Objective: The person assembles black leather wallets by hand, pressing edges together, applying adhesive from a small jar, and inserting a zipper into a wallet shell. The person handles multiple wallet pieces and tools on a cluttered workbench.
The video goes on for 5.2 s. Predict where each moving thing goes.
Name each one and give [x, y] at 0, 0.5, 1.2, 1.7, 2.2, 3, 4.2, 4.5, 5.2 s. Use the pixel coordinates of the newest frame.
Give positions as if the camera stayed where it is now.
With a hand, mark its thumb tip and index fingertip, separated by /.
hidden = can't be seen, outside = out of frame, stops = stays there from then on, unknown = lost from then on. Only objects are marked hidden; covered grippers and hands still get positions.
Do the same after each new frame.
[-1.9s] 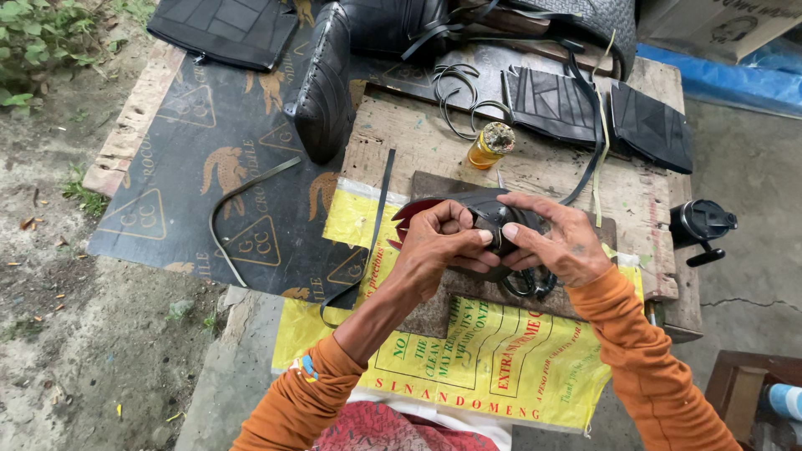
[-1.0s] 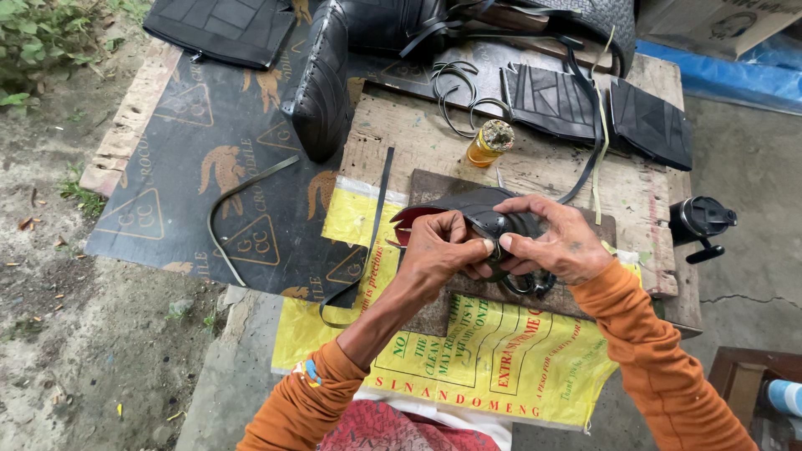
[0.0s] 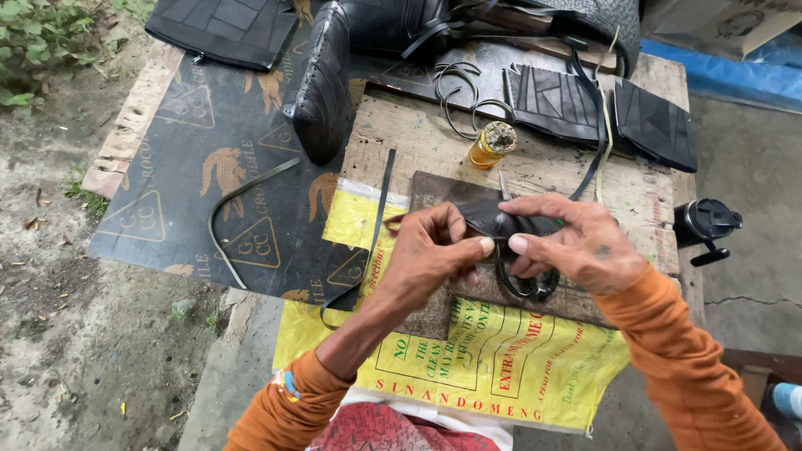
black leather wallet shell with red lining: [482, 231] [482, 229] [467, 238] [466, 240] [465, 239] [456, 236] stops
left hand: [483, 245]/[453, 246] [481, 217]/[444, 219] [474, 226]/[435, 234] [471, 225]/[449, 225] [462, 230]/[459, 214] [449, 233]/[439, 220] [453, 240]/[427, 225] stops
right hand: [517, 244]/[507, 213] [505, 217]/[497, 195] [494, 228]/[484, 208] [489, 229]/[483, 211] [487, 232]/[480, 206] [475, 241]/[467, 192] [473, 243]/[466, 192] [470, 248]/[464, 197] [478, 248]/[468, 202]

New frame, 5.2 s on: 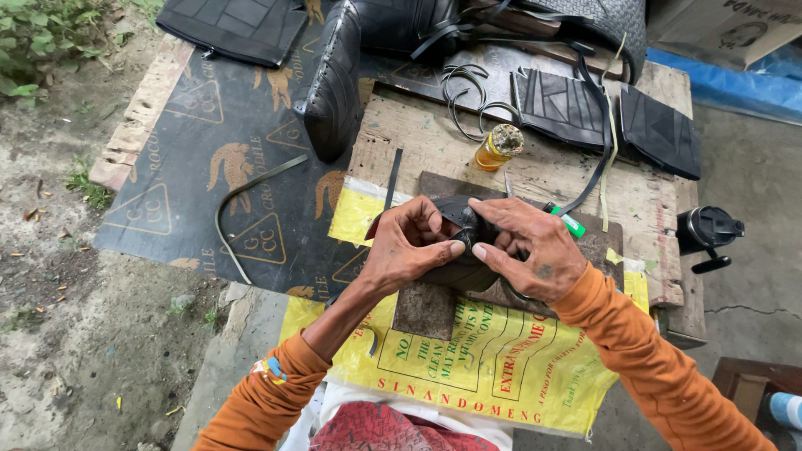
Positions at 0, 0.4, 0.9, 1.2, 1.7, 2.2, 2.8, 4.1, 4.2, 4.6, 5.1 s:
left hand: [457, 245]/[434, 231] [459, 245]/[433, 229] [461, 245]/[432, 230] [460, 245]/[433, 231] [461, 249]/[433, 235] [466, 255]/[437, 238] [461, 246]/[436, 235] [464, 228]/[467, 194] [463, 225]/[469, 193] [467, 217]/[473, 190] [470, 217]/[471, 187]
right hand: [483, 250]/[474, 203] [482, 250]/[473, 204] [479, 251]/[473, 210] [484, 247]/[478, 214] [483, 248]/[478, 217] [480, 253]/[481, 225] [489, 256]/[482, 217] [497, 229]/[483, 186] [500, 224]/[486, 187] stops

